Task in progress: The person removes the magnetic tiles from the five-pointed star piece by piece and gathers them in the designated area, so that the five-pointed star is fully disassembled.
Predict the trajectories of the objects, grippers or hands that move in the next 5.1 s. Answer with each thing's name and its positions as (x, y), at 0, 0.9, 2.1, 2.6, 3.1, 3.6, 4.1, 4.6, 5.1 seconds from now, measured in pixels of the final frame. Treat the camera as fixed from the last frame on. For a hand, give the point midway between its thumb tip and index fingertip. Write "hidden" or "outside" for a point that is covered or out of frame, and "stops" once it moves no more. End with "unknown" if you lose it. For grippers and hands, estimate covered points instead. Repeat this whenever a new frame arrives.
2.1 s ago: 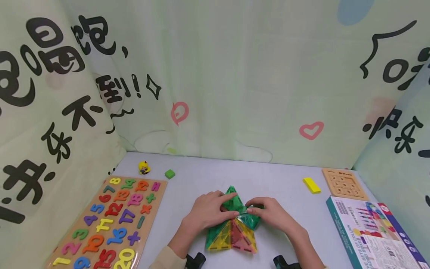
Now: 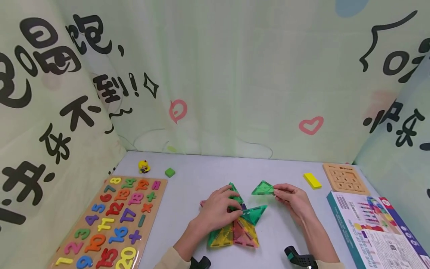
green triangular magnetic tile: (263, 189) (261, 173) stops
green triangular magnetic tile: (255, 214) (255, 214) (253, 215) (254, 215) (257, 197) (257, 185) (261, 185) stops
right hand: (276, 186) (276, 172) (264, 205) (265, 205) (270, 192) (273, 181) (278, 181) (254, 209) (253, 212)

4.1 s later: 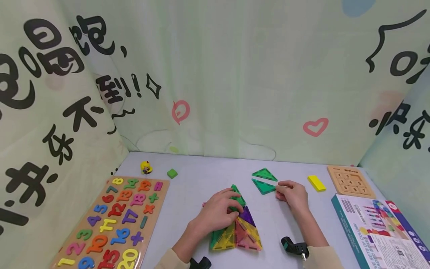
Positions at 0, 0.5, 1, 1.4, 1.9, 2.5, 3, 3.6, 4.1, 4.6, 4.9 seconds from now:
purple triangular magnetic tile: (247, 215) (247, 215) (247, 215) (247, 215) (248, 212) (263, 207) stops
yellow triangular magnetic tile: (252, 232) (252, 232) (252, 232) (252, 232) (252, 232) (252, 232) (252, 232) (252, 231) (253, 228) (261, 221) (288, 198)
left hand: (245, 211) (244, 211) (246, 211) (247, 210) (248, 209) (246, 209) (247, 214) (246, 215) (247, 218) stops
right hand: (281, 183) (257, 211) (256, 215) (254, 215) (253, 213) (273, 206) (271, 210) (256, 224) (260, 220) (267, 211) (294, 191)

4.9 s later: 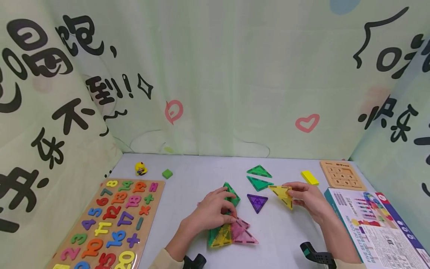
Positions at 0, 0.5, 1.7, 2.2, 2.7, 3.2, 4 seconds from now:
yellow triangular magnetic tile: (283, 194) (299, 195) stops
pink right-triangle magnetic tile: (241, 235) (241, 235) (240, 233) (241, 235) (272, 212) (286, 209) (285, 207)
right hand: (288, 187) (305, 185) (248, 230) (251, 230) (280, 211) (293, 206) (274, 206)

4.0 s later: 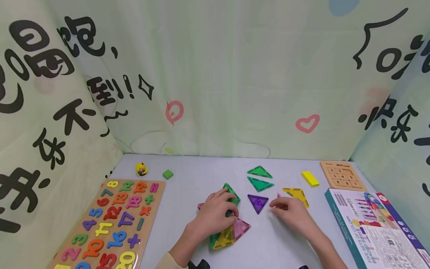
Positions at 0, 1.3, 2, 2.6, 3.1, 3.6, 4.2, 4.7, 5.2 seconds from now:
pink equilateral magnetic tile: (241, 228) (249, 227) (273, 227) (271, 232) stops
green triangular magnetic tile: (233, 195) (233, 195) (233, 195) (233, 195) (230, 195) (233, 195) (234, 173) (227, 174) (227, 174)
left hand: (242, 215) (241, 210) (241, 210) (236, 198) stops
right hand: (274, 206) (260, 223) (283, 222) (254, 202) (237, 194) (240, 188) (242, 166) (237, 160) (234, 197)

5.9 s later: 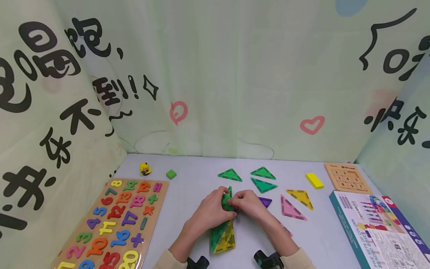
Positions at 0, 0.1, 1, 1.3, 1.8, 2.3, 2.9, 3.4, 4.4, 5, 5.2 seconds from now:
green triangular magnetic tile: (227, 200) (227, 200) (233, 189) stops
left hand: (238, 200) (238, 200) (236, 210) (235, 210) (236, 210) (234, 211) (235, 209) (233, 210) (222, 211) (220, 209) (219, 209)
right hand: (236, 203) (236, 202) (243, 184) (239, 182) (244, 181) (239, 203) (239, 199) (244, 197) (231, 211) (228, 212) (227, 212)

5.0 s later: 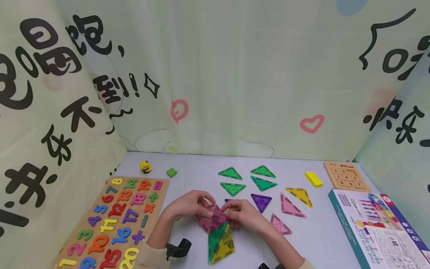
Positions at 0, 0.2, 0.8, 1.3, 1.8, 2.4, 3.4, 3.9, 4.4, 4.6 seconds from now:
pink right-triangle magnetic tile: (214, 213) (214, 211) (213, 208) (201, 179) (199, 176) stops
pink right-triangle magnetic tile: (206, 223) (206, 223) (206, 223) (206, 223) (206, 223) (208, 223) (207, 201) (204, 189) stops
left hand: (220, 207) (219, 207) (216, 205) (204, 180) (202, 173) (212, 215) (206, 197) (204, 187) (214, 196) (221, 208)
right hand: (228, 210) (228, 210) (225, 216) (224, 219) (226, 222) (226, 216) (226, 219) stops

